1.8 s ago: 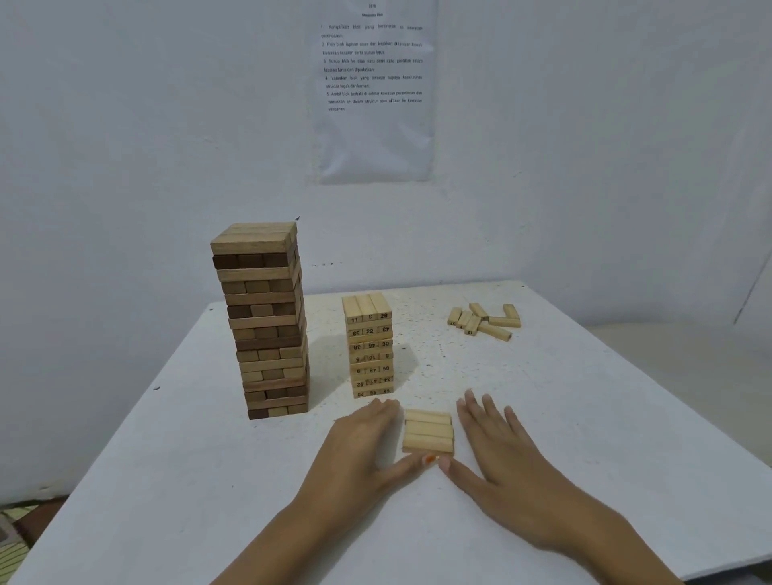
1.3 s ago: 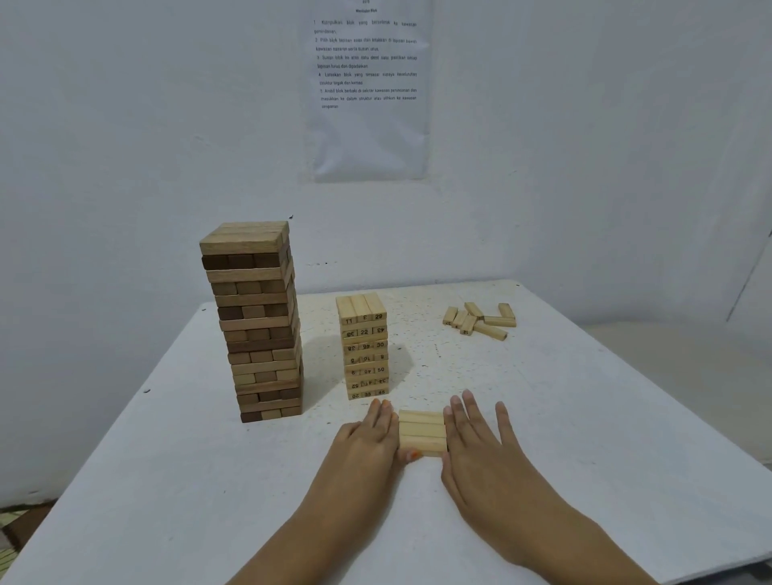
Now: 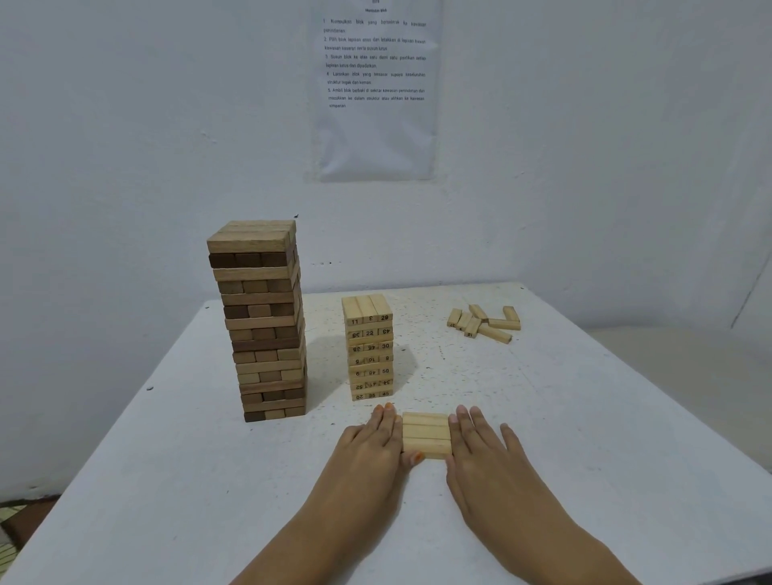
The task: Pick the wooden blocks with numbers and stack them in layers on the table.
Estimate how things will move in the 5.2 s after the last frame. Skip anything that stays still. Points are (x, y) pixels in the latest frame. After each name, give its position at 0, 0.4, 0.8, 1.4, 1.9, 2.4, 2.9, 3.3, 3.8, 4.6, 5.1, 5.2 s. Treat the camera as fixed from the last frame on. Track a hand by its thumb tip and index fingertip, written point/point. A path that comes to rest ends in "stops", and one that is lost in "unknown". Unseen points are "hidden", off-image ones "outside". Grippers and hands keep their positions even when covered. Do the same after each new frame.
row of three light wooden blocks: (426, 434) (427, 435) (427, 435) (429, 433) (421, 385) (381, 290) (370, 297) stops
left hand: (416, 458)/(409, 397) (430, 458)/(412, 400) (395, 427)/(409, 405) (374, 382)/(411, 396) (359, 378)/(395, 348) (330, 282)/(360, 258) (325, 286)/(339, 261) (327, 291)/(341, 267) (356, 300)/(341, 270) (357, 305)/(339, 277) (350, 312)/(340, 282) (351, 312)/(341, 282)
right hand: (459, 430)/(466, 447) (454, 441)/(457, 460) (447, 450)/(451, 387) (426, 458)/(422, 394) (418, 414)/(420, 347) (375, 315)/(377, 254) (369, 317)/(361, 264) (369, 319)/(359, 267) (382, 318)/(382, 273) (387, 307)/(382, 276) stops

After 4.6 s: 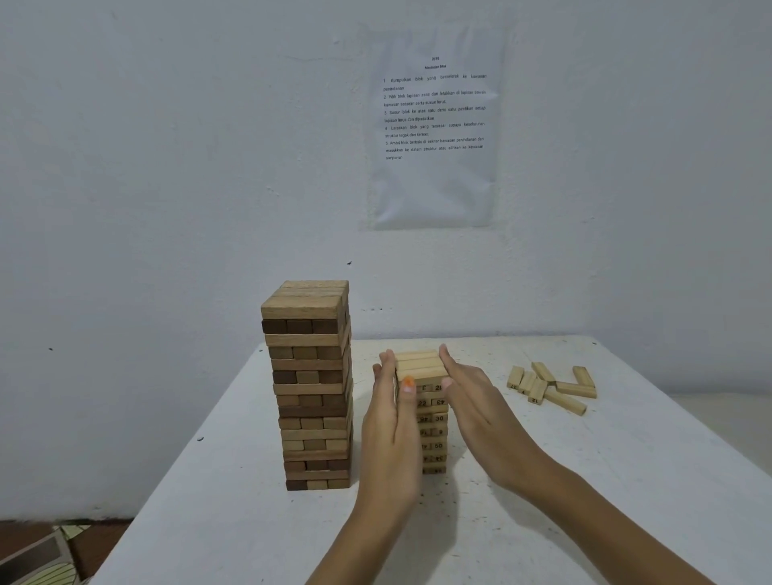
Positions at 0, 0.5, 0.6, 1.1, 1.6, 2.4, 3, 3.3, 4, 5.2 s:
light wooden numbered block: (537, 391) (537, 391) (537, 391) (537, 391) (537, 391) (543, 389) (553, 406) (548, 380) (530, 476) (479, 539)
light wooden numbered block: (575, 390) (575, 390) (575, 390) (575, 390) (575, 390) (575, 390) (573, 388) (579, 384) (564, 457) (511, 531)
light wooden numbered block: (566, 402) (566, 402) (566, 402) (566, 402) (566, 400) (567, 398) hidden hidden (585, 464) (561, 540)
left hand: (409, 375)/(391, 339) (402, 380)/(391, 344) (402, 380)/(392, 343) (408, 372)/(391, 331) (542, 435)/(545, 401) (545, 389)/(553, 378) (560, 404)/(552, 401) (552, 377)/(559, 376) (536, 454)/(541, 443) (453, 501)/(464, 490)
right hand: (442, 374)/(436, 337) (442, 376)/(434, 341) (440, 378)/(434, 341) (455, 375)/(454, 331) (569, 362)/(547, 345) (563, 392)/(556, 382) (575, 387)/(571, 373) (576, 381)/(581, 376) (553, 452)/(552, 441) (555, 506)/(522, 478)

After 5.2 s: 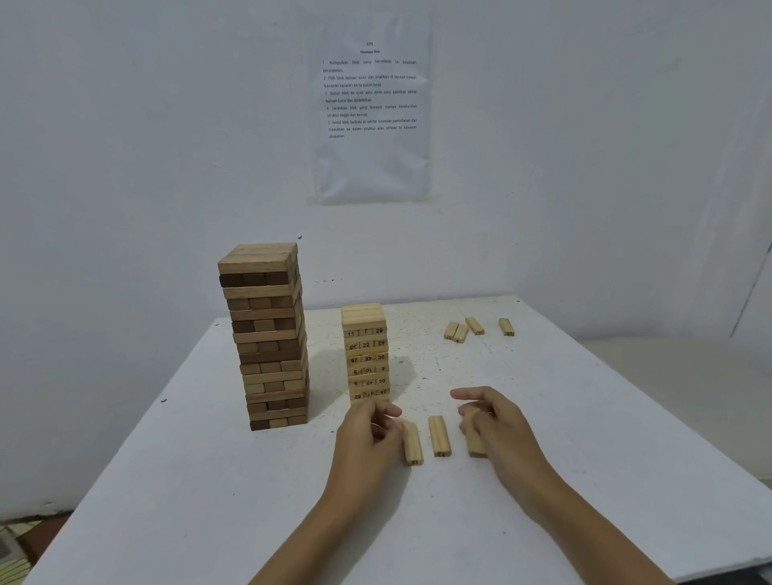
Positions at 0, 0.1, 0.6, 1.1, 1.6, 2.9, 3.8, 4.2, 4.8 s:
light wooden numbered block: (413, 443) (413, 443) (423, 443) (423, 439) (423, 436) (424, 431) (373, 310) (353, 299) (351, 306)
light wooden numbered block: (439, 435) (439, 435) (439, 435) (439, 435) (438, 434) (438, 432) (388, 313) (366, 300) (364, 305)
light wooden numbered block: (475, 437) (464, 430) (453, 440) (454, 438) (453, 434) (454, 434) (402, 313) (381, 298) (377, 303)
left hand: (392, 417)/(401, 408) (398, 427)/(405, 413) (413, 425)/(417, 418) (432, 457)/(425, 403) (435, 458)/(423, 411) (446, 454)/(423, 396) (382, 331)/(363, 305) (360, 309)/(351, 291) (343, 314)/(331, 292)
right hand: (472, 414)/(447, 396) (467, 418)/(451, 397) (452, 425)/(443, 408) (455, 468)/(443, 403) (442, 461)/(434, 395) (445, 460)/(442, 404) (393, 338)/(393, 294) (372, 318)/(369, 277) (369, 318)/(365, 284)

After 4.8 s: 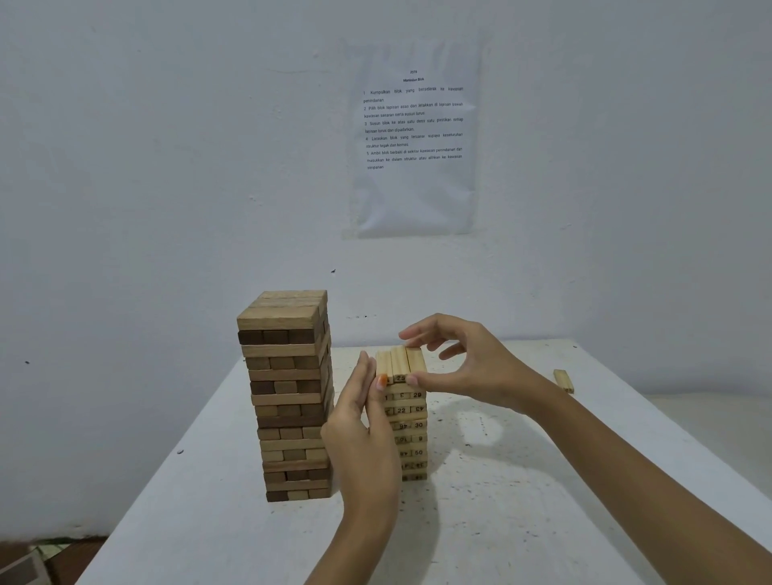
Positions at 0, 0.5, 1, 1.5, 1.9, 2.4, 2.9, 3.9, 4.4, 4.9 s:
left hand: (376, 375)/(363, 346) (378, 377)/(368, 349) (376, 378)/(370, 350) (381, 386)/(371, 355) (383, 388)/(370, 357) (348, 383)/(371, 347) (355, 381)/(368, 345) (360, 386)/(375, 348) (359, 383)/(371, 345) (350, 395)/(374, 369)
right hand: (406, 379)/(402, 337) (404, 385)/(398, 336) (402, 384)/(396, 336) (403, 390)/(397, 335) (397, 393)/(394, 333) (383, 390)/(379, 329) (384, 393)/(379, 330) (400, 387)/(390, 332) (399, 384)/(390, 334) (430, 415)/(418, 358)

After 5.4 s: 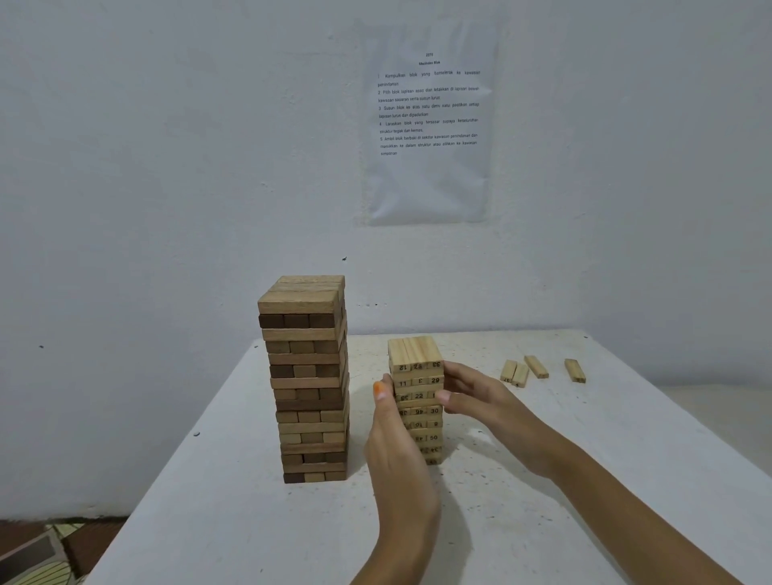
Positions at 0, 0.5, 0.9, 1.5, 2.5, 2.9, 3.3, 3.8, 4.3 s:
light wooden numbered block: (521, 375) (521, 375) hidden hidden (528, 371) (517, 359) (537, 413) (481, 486) (460, 511)
light wooden numbered block: (536, 367) (536, 367) (536, 367) (536, 367) (536, 367) (533, 362) (554, 379) (528, 464) (482, 541)
light wooden numbered block: (575, 370) (575, 370) (575, 370) (575, 370) (559, 367) (554, 366) (591, 393) (570, 457) (537, 506)
left hand: (382, 384)/(410, 364) (381, 384)/(386, 350) (465, 415)/(489, 393) (549, 389)/(557, 374) (528, 378)/(530, 354) (514, 349)/(509, 351) (541, 397)/(546, 411) (486, 477)/(485, 471) (470, 501)/(458, 506)
right hand: (437, 395)/(422, 362) (443, 398)/(423, 359) (484, 390)/(466, 360) (596, 379)/(579, 366) (555, 355)/(548, 343) (534, 358)/(547, 370) (551, 384)/(552, 381) (532, 441)/(521, 445) (478, 519)/(496, 496)

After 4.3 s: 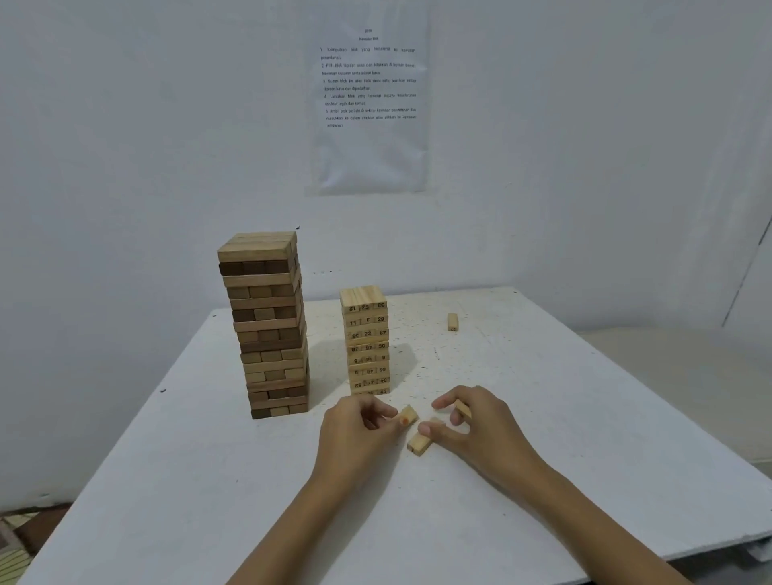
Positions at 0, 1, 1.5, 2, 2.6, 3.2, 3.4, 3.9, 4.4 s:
light wooden numbered block: (403, 419) (426, 435) (430, 434) (427, 434) (427, 431) (426, 432) (424, 429) (426, 407) (390, 300)
light wooden numbered block: (421, 441) (439, 442) (435, 446) (433, 447) (428, 445) (429, 445) (425, 441) (425, 418) (390, 310)
light wooden numbered block: (463, 410) (417, 425) (424, 421) (422, 420) (424, 418) (424, 418) (423, 417) (426, 397) (390, 290)
left hand: (411, 410)/(401, 416) (443, 434)/(422, 408) (436, 450)/(427, 403) (421, 452)/(382, 398) (418, 447)/(396, 396) (413, 426)/(410, 414) (385, 401)/(431, 439) (375, 391)/(408, 378) (346, 309)/(362, 274)
right hand: (418, 424)/(433, 408) (457, 417)/(453, 420) (457, 420)/(440, 414) (454, 452)/(443, 399) (456, 440)/(452, 411) (429, 457)/(418, 394) (424, 453)/(412, 398) (418, 437)/(416, 381) (386, 327)/(384, 267)

